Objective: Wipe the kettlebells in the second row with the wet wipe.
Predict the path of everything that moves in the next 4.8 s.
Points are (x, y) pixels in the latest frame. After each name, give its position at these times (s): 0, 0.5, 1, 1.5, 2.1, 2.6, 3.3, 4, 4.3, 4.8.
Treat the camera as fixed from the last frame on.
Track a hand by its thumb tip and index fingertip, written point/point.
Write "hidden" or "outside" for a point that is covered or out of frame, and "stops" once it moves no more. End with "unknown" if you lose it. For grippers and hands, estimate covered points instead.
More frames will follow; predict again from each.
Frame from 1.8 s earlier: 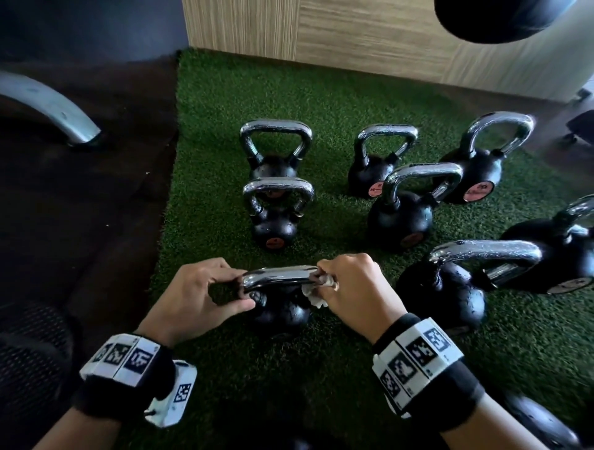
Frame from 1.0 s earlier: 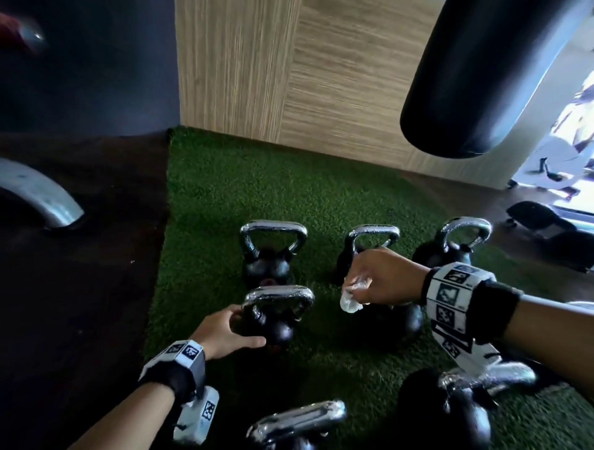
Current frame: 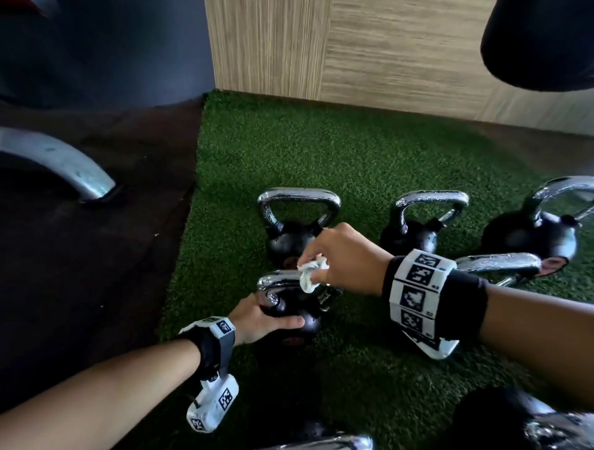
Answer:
white wet wipe: (311, 274) (325, 278) (350, 291) (341, 310) (300, 234) (306, 259) (258, 280) (258, 311) (257, 311) (294, 277)
left hand: (304, 322)/(288, 299) (301, 322)/(293, 298) (303, 321)/(290, 295) (282, 343)/(286, 306) (287, 224)/(303, 232) (301, 263)/(302, 249) (256, 280)/(258, 267) (262, 309)/(262, 304) (264, 306)/(260, 303) (297, 274)/(294, 270)
right hand: (310, 274)/(298, 264) (333, 271)/(316, 269) (345, 285)/(336, 284) (341, 305)/(340, 306) (299, 244)/(311, 217) (353, 289)/(341, 269) (304, 316)/(317, 289) (309, 316)/(313, 297) (325, 337)/(317, 311) (321, 320)/(316, 315)

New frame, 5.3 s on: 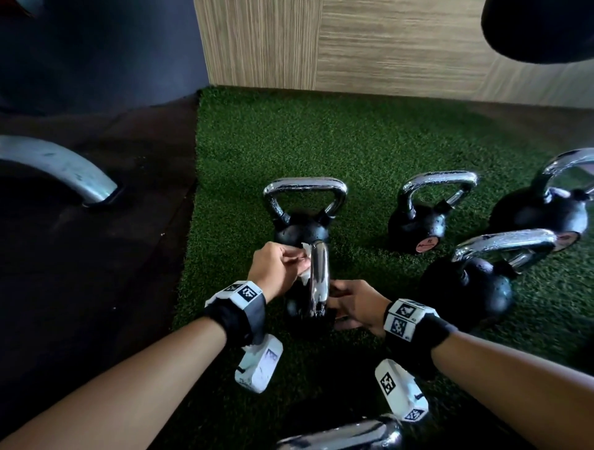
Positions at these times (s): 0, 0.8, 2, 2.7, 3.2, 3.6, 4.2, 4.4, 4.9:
white wet wipe: (305, 263) (313, 283) (299, 248) (331, 271) (326, 276) (309, 251) (270, 291) (281, 317) (291, 312)
small black kettlebell with chrome handle: (313, 291) (315, 295) (313, 300) (317, 294) (311, 294) (304, 293) (282, 294) stops
left hand: (306, 260)/(305, 253) (314, 291)/(312, 279) (294, 247)/(294, 243) (331, 332)/(314, 259) (321, 328)/(314, 268) (315, 330)/(308, 300) (306, 324)/(314, 319) (305, 324)/(312, 316) (304, 329)/(316, 315)
right hand: (317, 301)/(314, 292) (317, 299)/(313, 291) (298, 265)/(298, 227) (324, 275)/(324, 268) (316, 266)/(317, 254) (312, 255)/(304, 242) (282, 296)/(273, 293) (284, 312)/(281, 306) (292, 307)/(284, 298)

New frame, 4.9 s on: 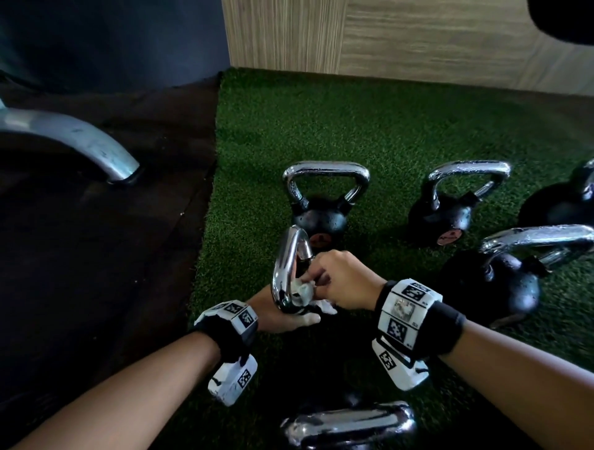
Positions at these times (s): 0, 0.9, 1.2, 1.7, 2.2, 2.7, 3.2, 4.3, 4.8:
white wet wipe: (306, 295) (302, 284) (315, 271) (317, 266) (333, 254) (349, 242) (377, 277) (379, 142) (333, 155)
small black kettlebell with chrome handle: (297, 280) (307, 283) (313, 282) (314, 282) (326, 281) (333, 274) (335, 292) (338, 283) (338, 283)
left hand: (318, 313)/(331, 301) (320, 318)/(313, 309) (320, 320)/(314, 292) (322, 321)/(317, 285) (329, 323)/(333, 259) (347, 299)/(337, 247) (301, 279)/(347, 250) (347, 225)/(346, 183) (343, 241)/(339, 191)
right hand: (307, 291)/(300, 281) (296, 289)/(295, 278) (309, 268)/(315, 261) (320, 245)/(324, 249) (333, 252)/(338, 258) (348, 248)/(327, 238) (380, 276)/(385, 276) (373, 144)/(374, 134) (334, 158)/(326, 150)

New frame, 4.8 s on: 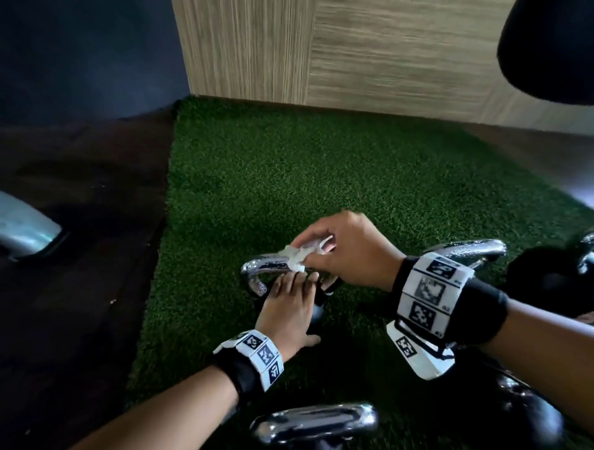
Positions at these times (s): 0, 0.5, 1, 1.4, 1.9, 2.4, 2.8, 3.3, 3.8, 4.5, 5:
white wet wipe: (303, 253) (311, 261) (338, 258) (354, 279) (354, 285) (297, 240) (284, 248) (298, 259) (239, 269) (249, 300) (266, 268)
left hand: (320, 335)/(312, 270) (321, 330)/(308, 272) (322, 337)/(310, 276) (321, 339)/(309, 275) (307, 324)/(312, 303) (270, 217)/(290, 238) (277, 234)/(286, 228) (297, 256)/(302, 251) (232, 263)/(238, 252) (251, 295)/(248, 288) (273, 259)/(264, 266)
right hand: (305, 257)/(294, 246) (327, 258)/(307, 258) (348, 257)/(332, 252) (354, 273)/(347, 269) (350, 274)/(350, 274) (304, 239)/(310, 216) (297, 254)/(302, 204) (307, 305)/(315, 280) (309, 301)/(318, 278) (309, 304)/(318, 282) (339, 315)/(330, 320)

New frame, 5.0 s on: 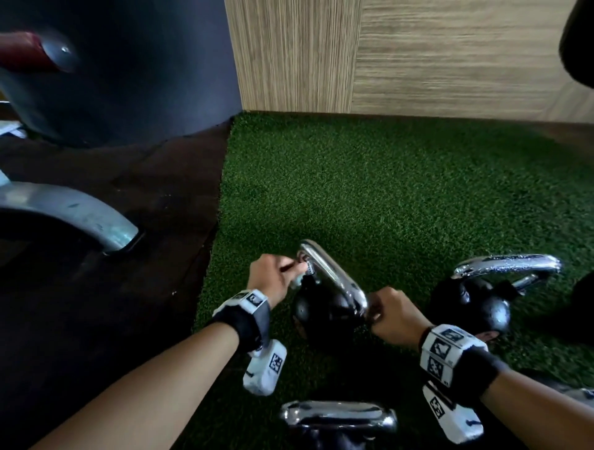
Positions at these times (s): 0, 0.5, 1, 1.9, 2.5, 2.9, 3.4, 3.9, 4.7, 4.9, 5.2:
white wet wipe: (301, 272) (313, 259) (326, 245) (311, 295) (304, 331) (294, 269) (311, 252) (342, 264) (345, 245) (345, 246) (328, 270)
left hand: (307, 263)/(299, 269) (323, 265)/(320, 260) (323, 245)/(325, 237) (309, 294)/(312, 285) (309, 327)/(313, 316) (286, 265)/(291, 258) (298, 240)/(312, 252) (339, 347)/(326, 276) (336, 341)/(322, 279) (334, 340)/(323, 282) (328, 338)/(327, 294)
right hand: (369, 321)/(358, 324) (321, 302)/(337, 289) (322, 301)/(327, 287) (323, 303)/(330, 299) (323, 304)/(326, 291) (336, 259)/(333, 237) (313, 256)/(314, 240) (339, 269)/(341, 267) (350, 249)/(343, 234) (352, 252)/(344, 235) (350, 277)/(325, 267)

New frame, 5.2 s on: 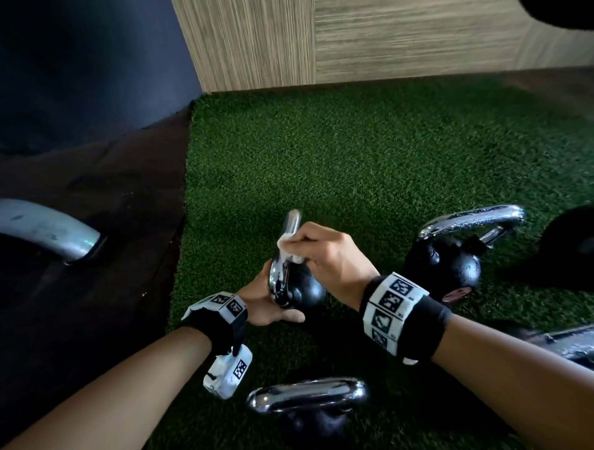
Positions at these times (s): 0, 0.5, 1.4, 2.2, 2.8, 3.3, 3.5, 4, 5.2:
white wet wipe: (289, 249) (286, 261) (293, 288) (272, 270) (308, 237) (311, 227) (313, 229) (310, 237) (396, 239)
black kettlebell with chrome handle: (295, 270) (293, 269) (292, 269) (296, 269) (298, 271) (297, 270) (298, 269) (295, 270) (303, 284)
left hand: (303, 317)/(300, 273) (302, 308)/(309, 275) (301, 320)/(308, 293) (301, 319)/(304, 271) (300, 322)/(289, 263) (301, 323)/(291, 265) (301, 321)/(292, 261) (307, 328)/(293, 253) (325, 228)/(330, 210)
right hand: (313, 253)/(285, 246) (282, 264)/(289, 253) (294, 290)/(288, 291) (289, 279)/(276, 271) (292, 252)/(302, 242) (303, 229)/(313, 230) (302, 232)/(313, 234) (305, 246)/(313, 237) (401, 223)/(390, 232)

